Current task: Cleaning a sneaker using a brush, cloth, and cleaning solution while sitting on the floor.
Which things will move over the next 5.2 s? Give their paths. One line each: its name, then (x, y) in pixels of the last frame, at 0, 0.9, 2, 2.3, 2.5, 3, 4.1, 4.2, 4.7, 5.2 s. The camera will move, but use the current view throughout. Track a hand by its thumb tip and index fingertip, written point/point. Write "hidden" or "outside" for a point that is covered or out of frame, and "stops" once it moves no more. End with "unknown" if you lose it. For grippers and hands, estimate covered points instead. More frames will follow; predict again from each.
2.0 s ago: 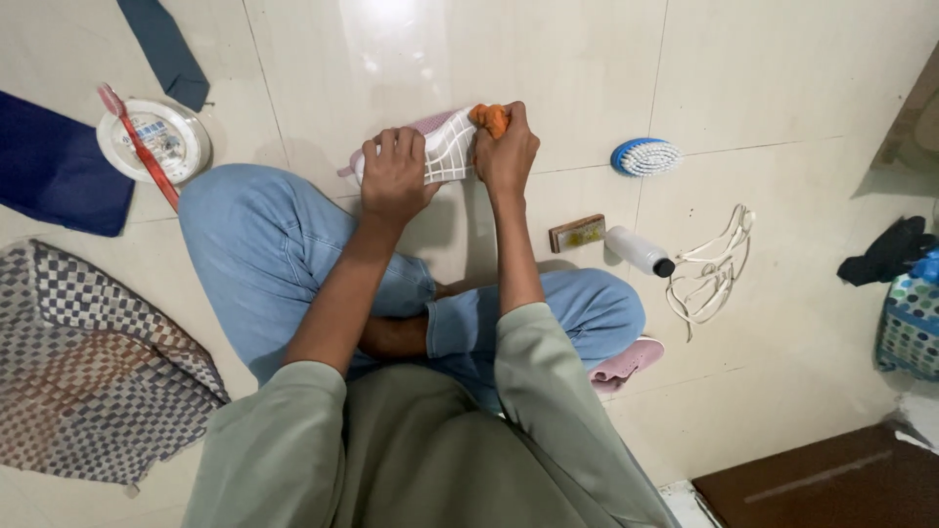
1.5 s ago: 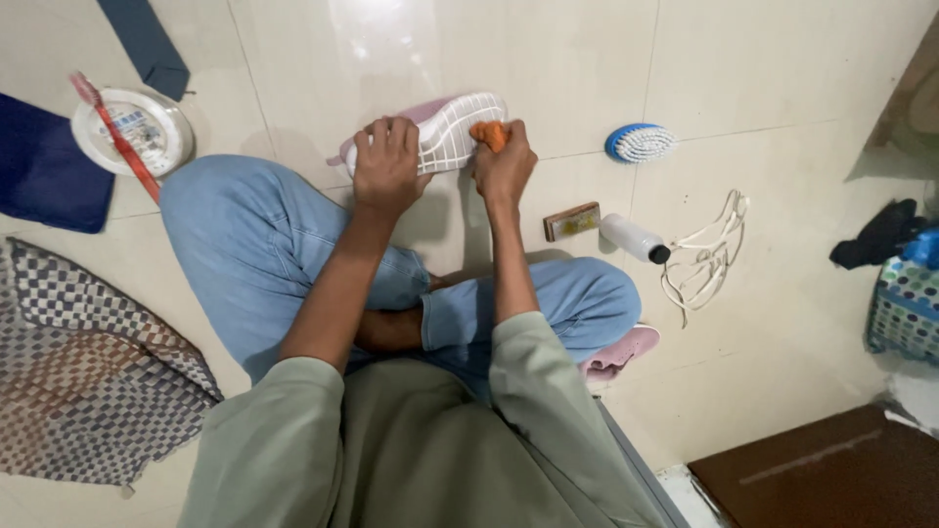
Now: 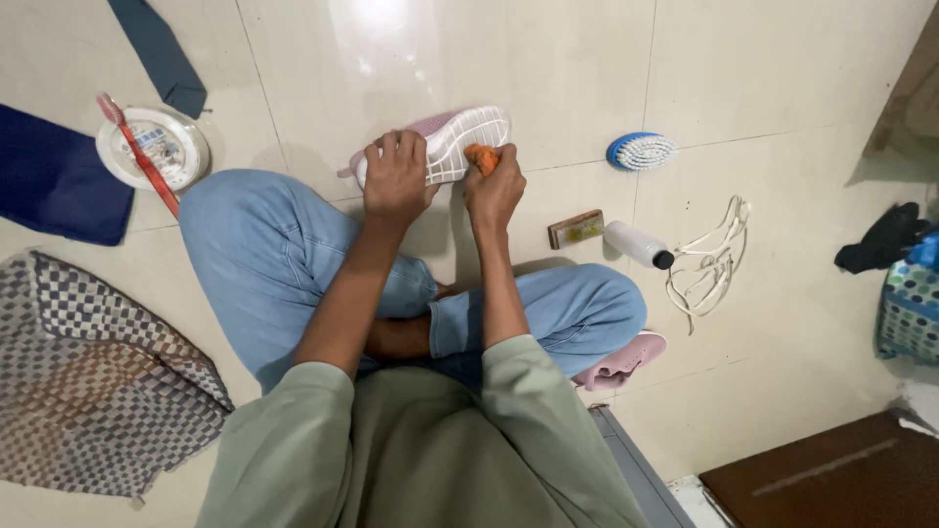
orange cloth: (481, 157) (480, 180) (462, 138) (467, 157) (470, 172) (507, 130) (452, 136) (451, 137) (463, 123) (479, 112)
right hand: (478, 163)/(491, 156) (475, 184)/(487, 179) (457, 144)/(471, 139) (462, 161)/(474, 156) (469, 176)/(478, 173) (501, 132)/(510, 130) (457, 141)/(462, 137) (456, 140)/(462, 135) (468, 133)/(475, 124) (481, 123)/(489, 112)

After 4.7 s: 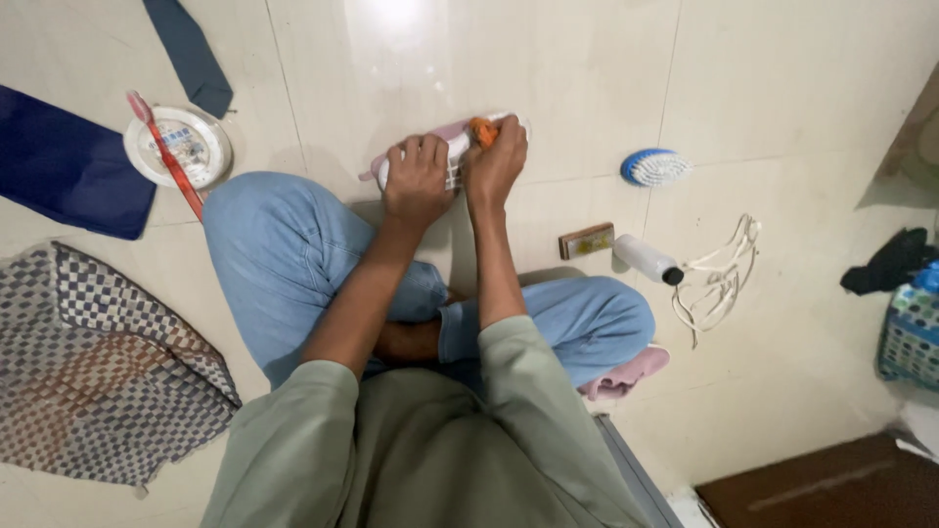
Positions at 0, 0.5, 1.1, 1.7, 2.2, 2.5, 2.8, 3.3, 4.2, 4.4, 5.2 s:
orange cloth: (483, 131) (499, 120) (523, 167) (518, 166) (502, 172) (501, 150) (499, 153) (493, 176) (498, 179) (499, 170) (491, 161)
left hand: (443, 167)/(438, 150) (454, 187)/(438, 150) (452, 187)/(435, 147) (454, 184)/(437, 146) stops
right hand: (487, 140)/(494, 132) (500, 132)/(509, 121) (527, 152)/(541, 150) (514, 168)/(518, 160) (500, 172)/(502, 168) (500, 153)/(504, 150) (498, 160)/(506, 158) (491, 181)/(498, 174) (496, 184)/(495, 175) (496, 177)/(499, 169) (488, 163)/(497, 162)

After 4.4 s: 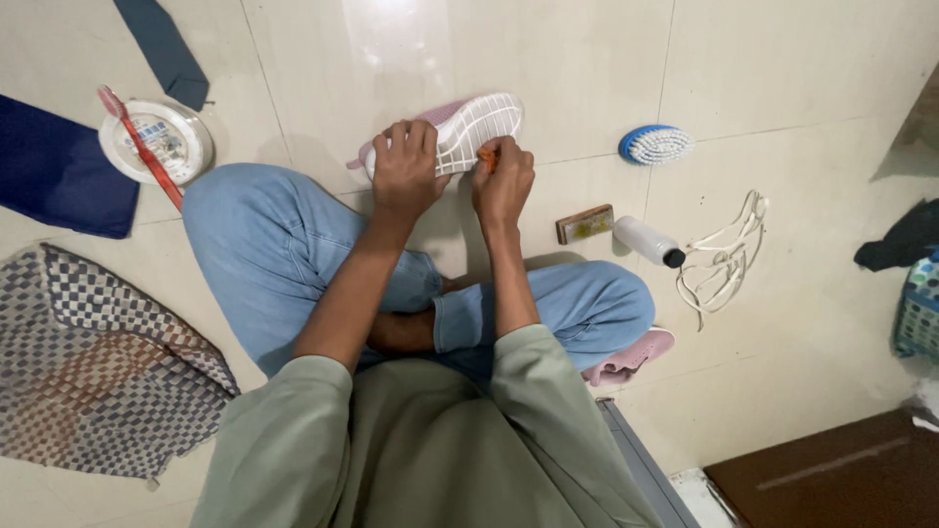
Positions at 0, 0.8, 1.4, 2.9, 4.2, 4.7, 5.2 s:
orange cloth: (489, 155) (480, 146) (502, 154) (521, 140) (530, 139) (528, 103) (530, 113)
right hand: (486, 163)/(488, 155) (477, 149)/(485, 148) (494, 153)/(506, 150) (508, 132)/(527, 133) (525, 139)/(537, 134) (533, 103)/(535, 104) (536, 123)/(538, 114)

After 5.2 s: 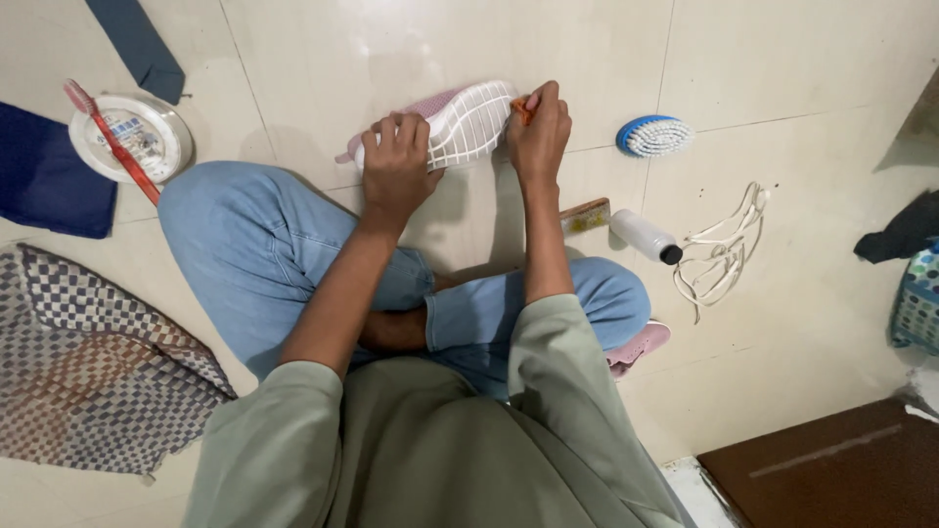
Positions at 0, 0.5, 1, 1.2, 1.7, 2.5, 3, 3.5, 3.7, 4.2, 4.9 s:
orange cloth: (522, 109) (519, 118) (503, 88) (458, 92) (503, 85) (468, 85) (459, 88) (509, 86) (495, 93) (485, 107) (477, 186)
left hand: (438, 163)/(413, 126) (435, 163)/(414, 128) (435, 164)/(413, 130) (437, 168)/(415, 129) (434, 162)/(411, 125) (429, 151)/(409, 123) (420, 146)/(408, 123) (426, 152)/(413, 125) (427, 150)/(414, 125) (435, 151)/(417, 121) (443, 176)/(415, 126)
right hand: (529, 118)/(530, 110) (525, 123)/(532, 122) (504, 87)/(504, 89) (470, 90)/(474, 86) (507, 90)/(499, 86) (475, 88)/(466, 84) (465, 90)/(459, 87) (517, 86)/(504, 82) (500, 96)/(491, 83) (493, 92)/(476, 88) (507, 153)/(510, 149)

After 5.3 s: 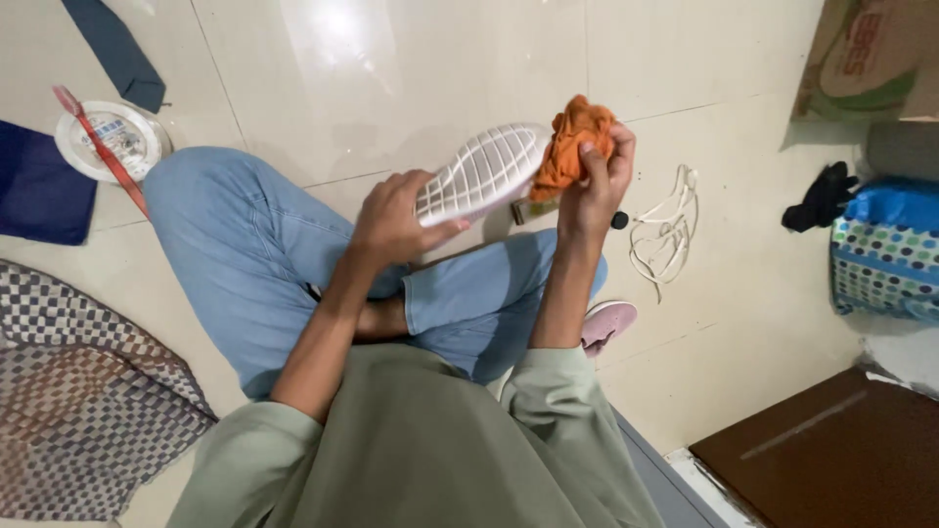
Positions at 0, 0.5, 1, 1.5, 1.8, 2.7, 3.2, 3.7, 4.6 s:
pink sneaker with white sole: (462, 182) (455, 259) (450, 267) (428, 311) (448, 289) (449, 287) (449, 294) (448, 284) (281, 163)
orange cloth: (574, 144) (514, 267) (565, 351) (521, 293) (446, 364) (522, 368) (503, 352) (489, 339) (416, 160)
left hand: (465, 231)/(435, 185) (464, 303)/(435, 249) (450, 304)/(410, 258) (439, 341)/(399, 292) (419, 315)/(408, 278) (447, 311)/(412, 271) (459, 327)/(419, 285) (447, 307)/(418, 271) (322, 246)/(248, 209)
right hand: (584, 146)/(607, 130) (493, 265)/(512, 246) (579, 359)/(577, 322) (488, 304)/(500, 278) (422, 369)/(419, 352) (502, 349)/(494, 336) (495, 335)/(500, 337) (461, 318)/(465, 308) (374, 175)/(412, 139)

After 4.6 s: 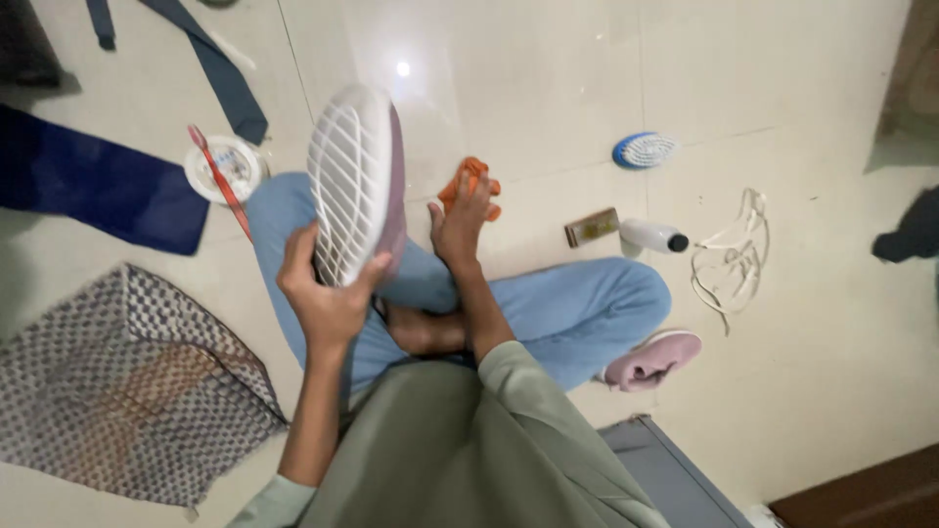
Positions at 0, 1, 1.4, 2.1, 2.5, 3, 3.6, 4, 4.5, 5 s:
pink sneaker with white sole: (357, 188) (399, 120) (426, 148) (423, 190) (431, 183) (433, 191) (449, 183) (441, 189) stops
orange cloth: (471, 188) (544, 76) (520, 185) (519, 224) (542, 240) (519, 249) (519, 249) (519, 249) (525, 249) (500, 222)
white bottle with black cap: (653, 236) (653, 236) (653, 236) (653, 236) (653, 236) (653, 236) (653, 236) (646, 234) (638, 247) (509, 293)
left hand: (386, 260)/(327, 227) (406, 197)/(374, 172) (447, 182)/(403, 175) (403, 195)/(436, 160) (421, 200)/(418, 133) (421, 207)/(414, 143) (429, 204)/(407, 135) (428, 206)/(401, 137) (514, 277)/(526, 243) (495, 230)/(484, 225)
right hand: (432, 201)/(467, 169) (540, 74)/(540, 86) (536, 163)/(538, 177) (483, 238)/(506, 206) (515, 235)/(518, 222) (534, 237)/(555, 217) (630, 253)/(670, 240) (640, 226)/(664, 217) (641, 236)/(659, 227) (502, 273)/(513, 243)

